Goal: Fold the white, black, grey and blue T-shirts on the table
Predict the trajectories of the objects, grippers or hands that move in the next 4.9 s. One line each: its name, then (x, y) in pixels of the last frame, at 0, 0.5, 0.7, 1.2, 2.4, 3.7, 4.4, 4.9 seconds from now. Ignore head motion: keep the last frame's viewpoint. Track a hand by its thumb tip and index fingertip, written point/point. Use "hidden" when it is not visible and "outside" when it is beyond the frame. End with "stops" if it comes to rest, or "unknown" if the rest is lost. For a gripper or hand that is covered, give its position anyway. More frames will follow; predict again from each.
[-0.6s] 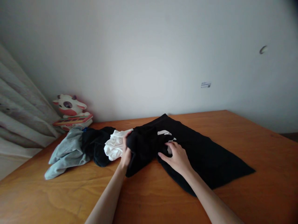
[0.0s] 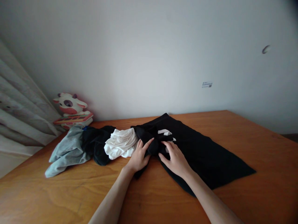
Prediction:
black T-shirt with white trim: (150, 142) (138, 138) (126, 139) (135, 141) (135, 141) (135, 141) (128, 139) (113, 157)
plain black T-shirt: (203, 157) (203, 157) (203, 157) (203, 157) (157, 153) (171, 160) (170, 161) (169, 159)
left hand: (148, 154)/(153, 138) (123, 138)/(118, 132) (111, 137)/(101, 135) (156, 157)/(162, 152) (127, 135)/(132, 137) (159, 156)/(163, 147) (139, 148)/(138, 146) (111, 178)/(111, 170)
right hand: (161, 153)/(161, 143) (163, 151)/(166, 143) (167, 149)/(173, 141) (175, 147)/(177, 145) (177, 145)/(179, 141) (170, 145)/(170, 138) (169, 152)/(167, 139) (169, 150)/(168, 139)

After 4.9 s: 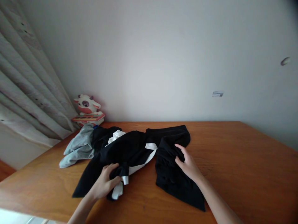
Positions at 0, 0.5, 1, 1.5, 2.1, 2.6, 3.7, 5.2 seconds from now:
black T-shirt with white trim: (122, 157) (119, 165) (121, 166) (127, 166) (129, 161) (84, 112) (93, 136) (93, 136)
plain black T-shirt: (175, 165) (171, 161) (160, 151) (81, 139) (80, 145) stops
left hand: (119, 176)/(119, 169) (92, 179)/(87, 167) (93, 182)/(89, 165) (93, 184)/(88, 165) (97, 148)/(99, 147) (72, 112)/(72, 106) (141, 157)/(144, 151) (146, 145)/(146, 146)
right hand: (176, 157)/(175, 145) (168, 159)/(175, 144) (154, 138)/(157, 138) (107, 121)/(114, 115) (168, 148)/(168, 148) (167, 149)/(167, 149) (166, 148)/(166, 149) (165, 155)/(163, 154)

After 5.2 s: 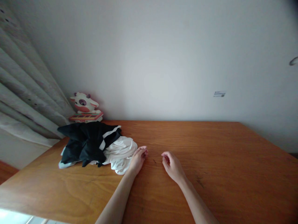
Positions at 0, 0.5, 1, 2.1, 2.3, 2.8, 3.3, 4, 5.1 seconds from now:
left hand: (145, 148)/(145, 148) (146, 148)/(145, 149) (139, 144)/(144, 147) (116, 151)/(125, 153) (120, 147)/(126, 153) (147, 148)/(147, 153) (142, 147)/(146, 148) (142, 147)/(146, 148) (144, 149)/(148, 150)
right hand: (164, 158)/(162, 156) (164, 158)/(162, 156) (164, 158)/(162, 156) (164, 158)/(162, 157) (164, 159)/(162, 158) (151, 169)/(153, 165) (141, 166)/(143, 162) (141, 155)/(138, 157) (137, 164)/(135, 159)

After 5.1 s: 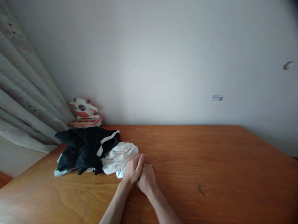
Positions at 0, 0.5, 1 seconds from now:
white T-shirt: (120, 158) (133, 157) (157, 156)
left hand: (142, 155)/(146, 156) (147, 159)/(145, 156) (127, 158)/(132, 151)
right hand: (135, 172)/(134, 166) (169, 159)/(172, 165) (201, 153)/(202, 159)

